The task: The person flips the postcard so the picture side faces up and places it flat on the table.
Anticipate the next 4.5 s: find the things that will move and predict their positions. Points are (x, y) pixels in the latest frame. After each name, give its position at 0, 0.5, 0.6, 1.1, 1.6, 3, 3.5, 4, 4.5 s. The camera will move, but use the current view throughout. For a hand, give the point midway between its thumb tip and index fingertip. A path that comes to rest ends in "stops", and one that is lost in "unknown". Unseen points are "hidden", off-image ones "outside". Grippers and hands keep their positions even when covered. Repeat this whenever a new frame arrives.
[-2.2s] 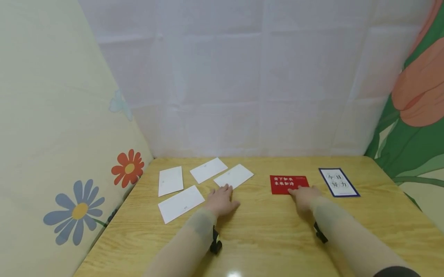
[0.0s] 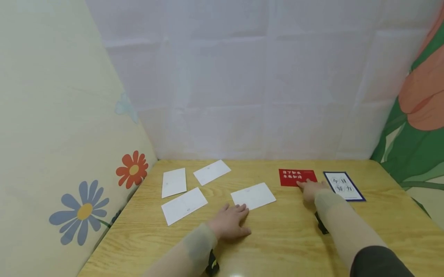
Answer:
dark green postcard with white back: (253, 197) (261, 211) (262, 212) (264, 217) (265, 223) (266, 232) stops
left hand: (236, 219) (238, 232) unknown
right hand: (288, 190) (288, 189) (287, 188) (283, 188) (273, 202) (263, 221) stops

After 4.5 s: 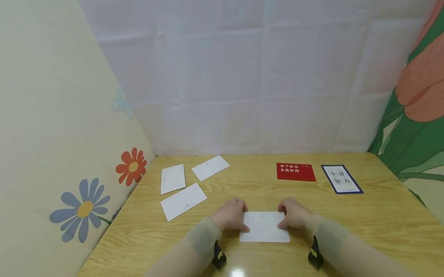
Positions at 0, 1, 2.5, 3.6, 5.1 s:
dark green postcard with white back: (264, 227) (264, 227) (264, 225) (264, 222) (264, 208)
left hand: (234, 219) (234, 219) (233, 216) (233, 208) (230, 205)
right hand: (263, 217) (263, 217) (263, 213) (264, 205) (266, 205)

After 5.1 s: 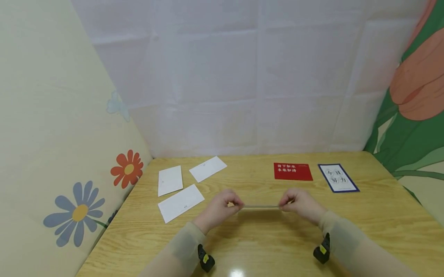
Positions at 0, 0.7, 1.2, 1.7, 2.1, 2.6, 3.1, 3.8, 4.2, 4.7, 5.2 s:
dark green postcard with white back: (262, 208) (260, 214) (259, 217) (259, 218) (259, 219) (259, 219) (259, 219) (267, 212) (280, 208) (297, 210) hidden
left hand: (228, 205) (228, 220) (229, 228) (229, 229) (228, 230) (228, 230) (228, 229) (217, 217) (203, 210) (185, 205) (185, 211)
right hand: (264, 205) (264, 221) (265, 227) (264, 229) (264, 230) (261, 227) (250, 223) (258, 222) (268, 220) (285, 223) unknown

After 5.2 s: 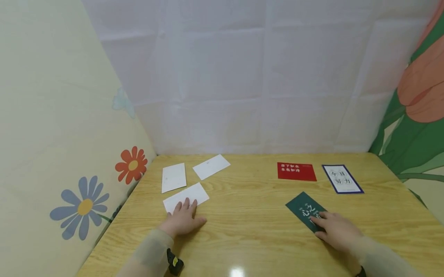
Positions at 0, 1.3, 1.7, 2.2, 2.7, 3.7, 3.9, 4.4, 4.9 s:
dark green postcard with white back: hidden (333, 218) (349, 218) hidden hidden (363, 219) stops
white postcard with green calligraphy: (186, 199) (216, 208) (222, 210) (228, 212) hidden hidden hidden (256, 222) (257, 222)
left hand: (188, 208) (214, 224) unknown

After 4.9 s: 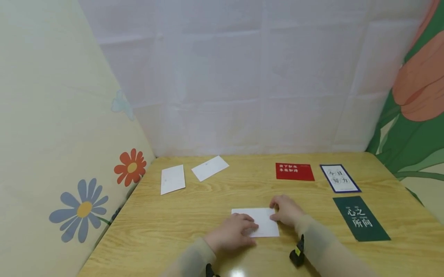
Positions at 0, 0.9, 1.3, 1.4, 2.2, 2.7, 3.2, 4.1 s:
white postcard with green calligraphy: (255, 222) (255, 222) (255, 223) (255, 223) (255, 223) (256, 223) (258, 217) (259, 205)
left hand: (243, 231) (224, 213) (223, 216) (223, 216) (223, 214) (225, 212) (225, 203) (227, 199)
right hand: (255, 211) (255, 211) (255, 211) (255, 211) (256, 212) (255, 209) (258, 201) (261, 196)

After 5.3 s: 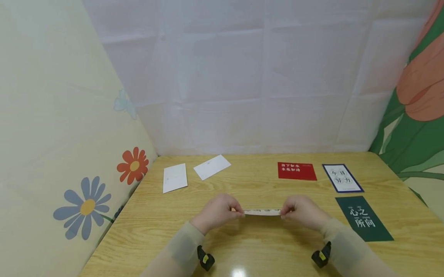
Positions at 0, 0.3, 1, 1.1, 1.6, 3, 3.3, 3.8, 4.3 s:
white postcard with green calligraphy: (262, 212) (262, 214) (262, 218) (262, 219) (262, 219) (267, 219) (264, 212) (259, 204) (256, 196)
left hand: (229, 214) (230, 219) (230, 230) (231, 231) (233, 230) (253, 244) (253, 237) (248, 227) (233, 206)
right hand: (267, 214) (267, 218) (267, 231) (267, 232) (264, 235) (257, 213) (258, 226) (255, 228) (254, 217)

